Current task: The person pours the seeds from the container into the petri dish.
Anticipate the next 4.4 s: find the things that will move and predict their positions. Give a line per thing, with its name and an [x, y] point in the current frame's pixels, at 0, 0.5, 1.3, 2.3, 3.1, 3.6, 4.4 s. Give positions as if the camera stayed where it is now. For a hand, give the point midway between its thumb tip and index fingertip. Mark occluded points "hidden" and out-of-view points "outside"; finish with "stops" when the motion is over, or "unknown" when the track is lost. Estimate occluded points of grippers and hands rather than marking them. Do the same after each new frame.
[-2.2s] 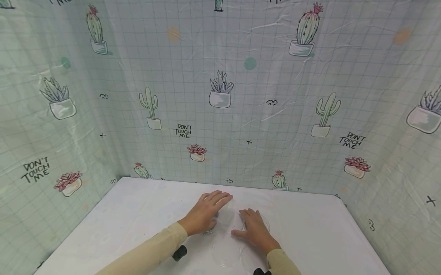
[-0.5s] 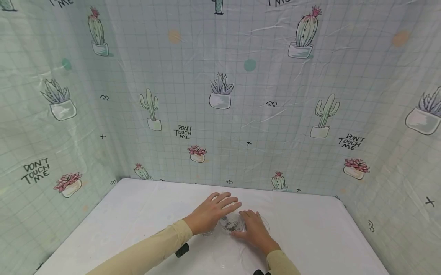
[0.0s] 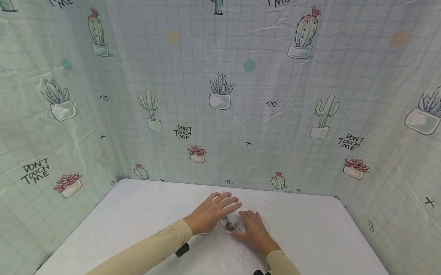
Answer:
clear plastic seed container: [229, 216] [227, 214] [218, 210] [200, 211] [183, 215] [178, 219] [175, 224]
left hand: [229, 210] [226, 209] [216, 208] [195, 209] [179, 214] [174, 216] [181, 221]

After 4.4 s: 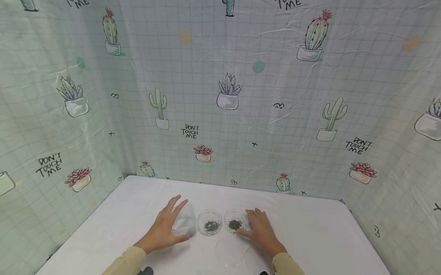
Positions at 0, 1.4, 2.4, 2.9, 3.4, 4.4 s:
clear petri dish lid: [230, 251] [230, 251] [230, 251] [230, 251] [228, 242] [235, 228]
left hand: [187, 219] [215, 231] [230, 252] [231, 253] [229, 243] [233, 228]
right hand: [240, 222] [241, 223] [240, 223] [241, 223] [241, 223] [252, 225]

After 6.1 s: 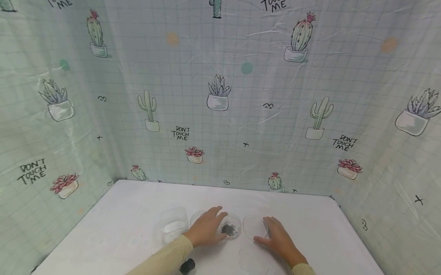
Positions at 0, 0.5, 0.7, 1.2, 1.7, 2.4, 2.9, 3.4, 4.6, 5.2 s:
clear plastic seed container: [174, 224] [174, 224] [174, 224] [174, 224] [174, 224] [174, 224] [174, 223] [175, 222] [182, 216] [191, 214]
left hand: [225, 225] [214, 220] [210, 219] [199, 218] [188, 219] [177, 222] [174, 223] [173, 221] [180, 215] [188, 214]

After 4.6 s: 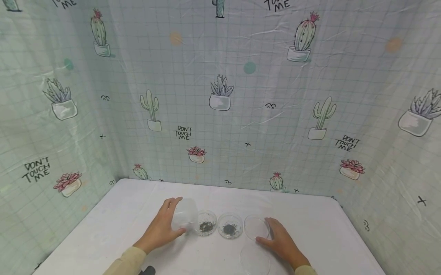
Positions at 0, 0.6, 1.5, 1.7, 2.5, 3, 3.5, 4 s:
clear plastic seed container: [185, 215] [193, 214] [207, 213] [211, 213] [224, 213] [231, 211] [239, 212] [246, 214]
left hand: [182, 214] [190, 213] [204, 212] [207, 212] [221, 212] [228, 210] [237, 210] [246, 210]

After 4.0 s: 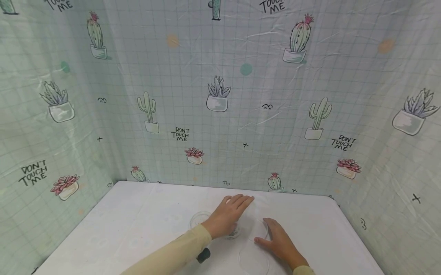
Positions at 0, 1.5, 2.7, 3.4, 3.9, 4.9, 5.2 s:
clear plastic seed container: [244, 215] [248, 216] [210, 207] [189, 208] [178, 212] [173, 221] [173, 221]
left hand: [244, 210] [249, 208] [207, 203] [186, 207] [177, 211] [179, 214] [194, 216]

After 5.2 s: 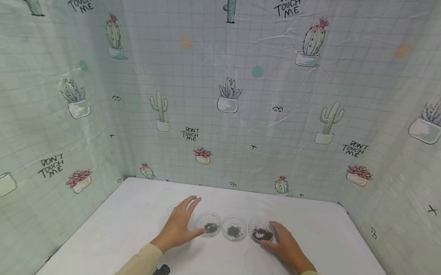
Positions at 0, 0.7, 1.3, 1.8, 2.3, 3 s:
clear petri dish lid: [260, 262] [260, 262] [260, 262] [259, 261] [256, 245] [262, 232]
left hand: [202, 216] [250, 250] [268, 268] [266, 268] [261, 249] [268, 236]
right hand: [264, 233] [265, 233] [266, 234] [266, 234] [268, 233] [283, 227]

